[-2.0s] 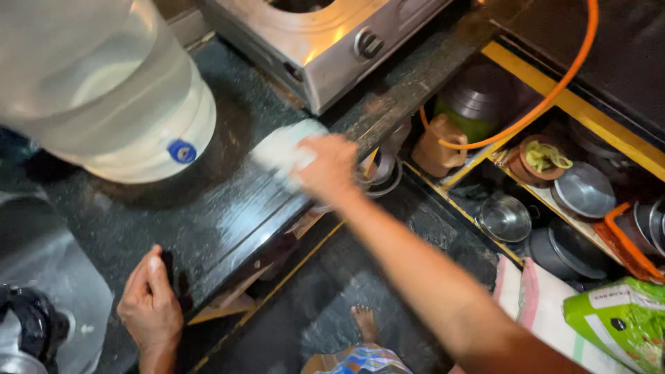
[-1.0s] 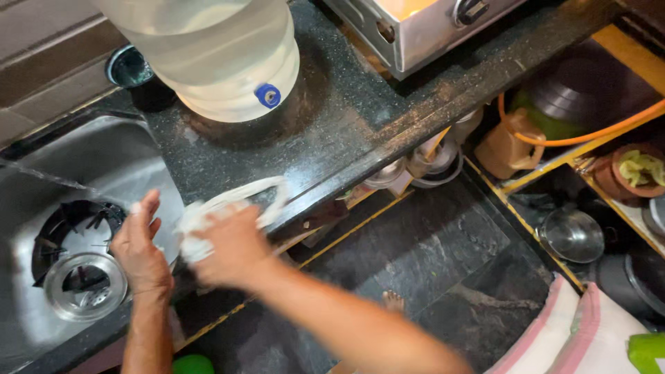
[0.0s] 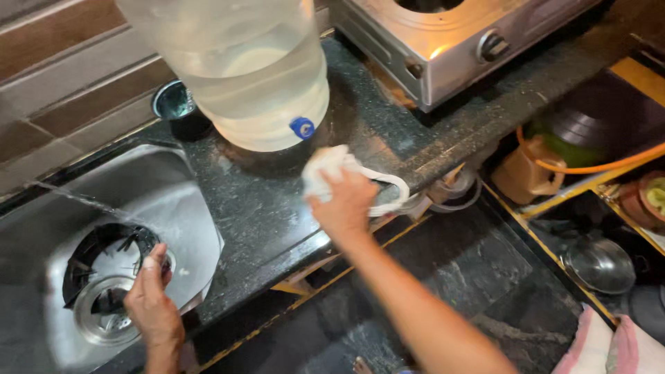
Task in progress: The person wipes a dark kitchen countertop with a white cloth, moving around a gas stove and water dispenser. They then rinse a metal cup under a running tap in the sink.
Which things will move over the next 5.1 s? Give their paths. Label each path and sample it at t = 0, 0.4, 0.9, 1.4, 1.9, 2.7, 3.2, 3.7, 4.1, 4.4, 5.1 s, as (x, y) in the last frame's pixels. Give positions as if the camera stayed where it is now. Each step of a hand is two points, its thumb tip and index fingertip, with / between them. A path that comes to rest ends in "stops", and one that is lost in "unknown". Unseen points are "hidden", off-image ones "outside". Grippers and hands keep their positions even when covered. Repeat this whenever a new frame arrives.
white cloth: (335, 177) (224, 222) (247, 248) (270, 192) (275, 155) (237, 129) (288, 165) (409, 156) (430, 204) (498, 146) (578, 78)
left hand: (147, 262)/(160, 247) (112, 273)/(123, 250) (205, 203)/(220, 191) (230, 212)/(234, 202) (218, 134)/(223, 131) (201, 121)/(208, 114) (198, 142)/(205, 138) (332, 168)/(328, 161) (405, 171)/(401, 167) (469, 159)/(456, 154) (577, 65)/(553, 69)
right hand: (309, 199)/(322, 172) (238, 240)/(242, 214) (259, 276)/(249, 256) (280, 221)/(273, 194) (271, 183)/(257, 159) (248, 153)/(229, 140) (296, 192)/(279, 168) (405, 176)/(403, 156) (435, 230)/(429, 206) (483, 165)/(494, 149) (561, 89)/(565, 74)

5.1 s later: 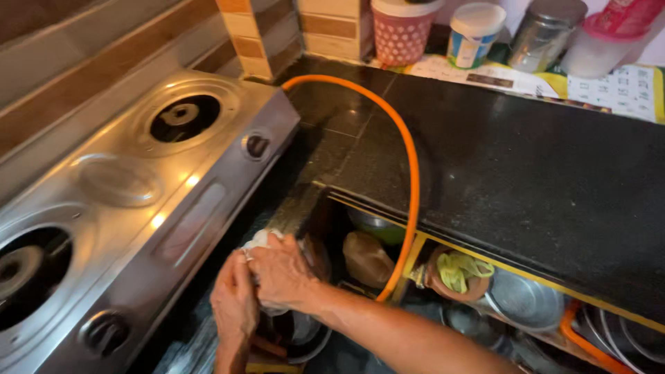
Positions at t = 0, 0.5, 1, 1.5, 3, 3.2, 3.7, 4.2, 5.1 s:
white cloth: (265, 249) (359, 133) (312, 144) (337, 155) (341, 165) (325, 159) (312, 166) (343, 151) (383, 179)
left hand: (238, 258)/(236, 252) (302, 225)/(279, 208) (279, 203)/(268, 192) (297, 206)/(290, 183) (312, 199)/(304, 178) (317, 203)/(311, 183) (306, 181)/(296, 167) (310, 176)/(299, 165) (326, 173)/(316, 166)
right hand: (248, 274)/(251, 250) (332, 145)/(344, 132) (301, 159)/(293, 156) (330, 171)/(324, 163) (326, 174)/(320, 167) (326, 183)/(320, 173) (313, 177)/(308, 173) (332, 155)/(325, 146) (359, 180)/(358, 178)

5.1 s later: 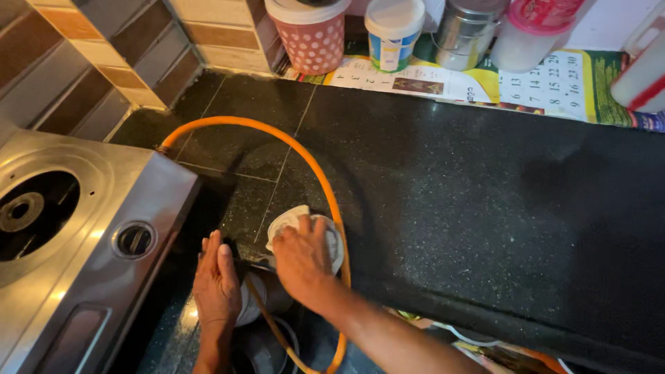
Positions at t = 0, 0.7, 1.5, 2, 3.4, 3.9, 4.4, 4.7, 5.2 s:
white cloth: (301, 235) (262, 231) (274, 226) (236, 243) (402, 256) (284, 279) (408, 307) outside outside
left hand: (224, 248)/(217, 233) (205, 243)/(213, 232) (192, 244)/(205, 232) (161, 307)/(168, 284) (344, 290)/(321, 248) (275, 313)/(266, 275) (353, 307)/(360, 284) (537, 362)/(529, 332) outside
right hand: (270, 244)/(271, 238) (252, 248)/(243, 238) (248, 242)/(251, 233) (217, 282)/(214, 270) (416, 238)/(415, 229) (293, 281)/(288, 270) (403, 332)/(404, 306) outside/(661, 363) outside

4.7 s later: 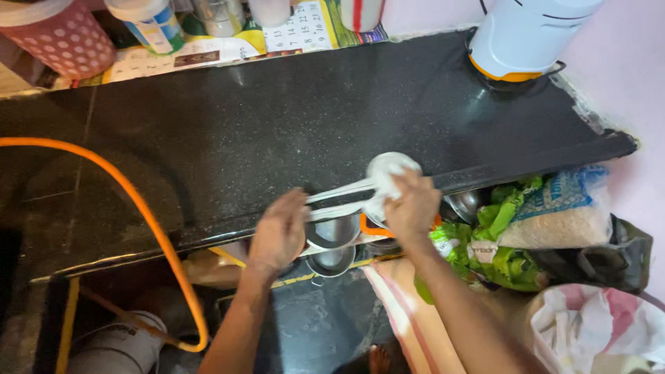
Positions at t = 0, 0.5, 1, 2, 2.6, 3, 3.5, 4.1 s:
white cloth: (389, 183) (473, 160) (535, 166) (578, 137) (560, 144) (397, 193) (406, 169) (445, 150)
left hand: (305, 210)/(303, 196) (386, 168)/(381, 163) (487, 168)/(478, 161) (542, 146)/(533, 137) (494, 143)/(488, 132) (390, 157)/(382, 153) (293, 175)/(288, 169) (341, 151)/(328, 140)
right hand: (376, 199)/(380, 176) (458, 170)/(469, 154) (515, 176)/(532, 159) (565, 141)/(583, 135) (536, 142)/(551, 135) (394, 191)/(404, 173) (353, 173)/(369, 157) (411, 146)/(430, 137)

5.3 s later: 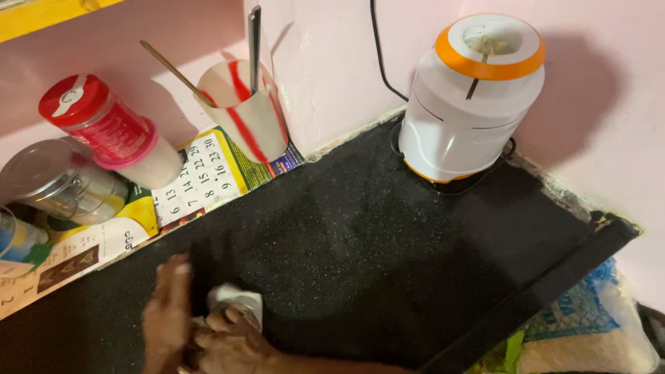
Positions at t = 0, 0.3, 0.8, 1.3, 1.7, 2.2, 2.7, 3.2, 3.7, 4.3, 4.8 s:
white cloth: (233, 310) (345, 179) (272, 212) outside (408, 286) (558, 221) (568, 198) (406, 183) (383, 130) (333, 224) (335, 305)
left hand: (179, 270)/(179, 259) (128, 323)/(131, 309) (138, 350)/(129, 323) (111, 372)/(127, 358) (287, 323)/(284, 300) (444, 261)/(429, 234) (421, 251)/(407, 232) (349, 193)/(343, 185) (332, 201)/(320, 187) (310, 217)/(303, 204) (338, 253)/(332, 237)
right hand: (248, 284)/(259, 256) (312, 193)/(334, 179) (254, 258)/(253, 237) outside/(251, 356) (351, 329)/(351, 309) (533, 239)/(545, 215) (536, 225)/(546, 203) (384, 235)/(378, 210) (358, 138)/(371, 123) (344, 228)/(336, 211) (355, 309)/(344, 297)

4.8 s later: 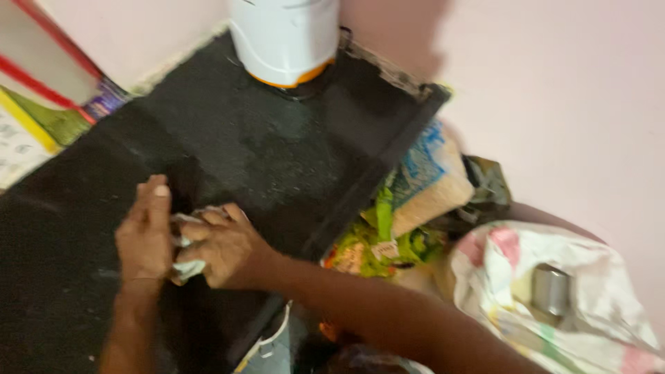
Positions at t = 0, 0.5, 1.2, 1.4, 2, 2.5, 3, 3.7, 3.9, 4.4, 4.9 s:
white cloth: (191, 245) (227, 260) outside (117, 159) (71, 171) outside outside outside outside outside outside
left hand: (164, 187)/(162, 176) (140, 272)/(130, 256) outside outside outside outside outside outside outside outside outside
right hand: (217, 241)/(200, 234) (237, 260)/(227, 240) outside (80, 182)/(50, 155) (38, 214)/(64, 172) outside outside outside outside outside outside

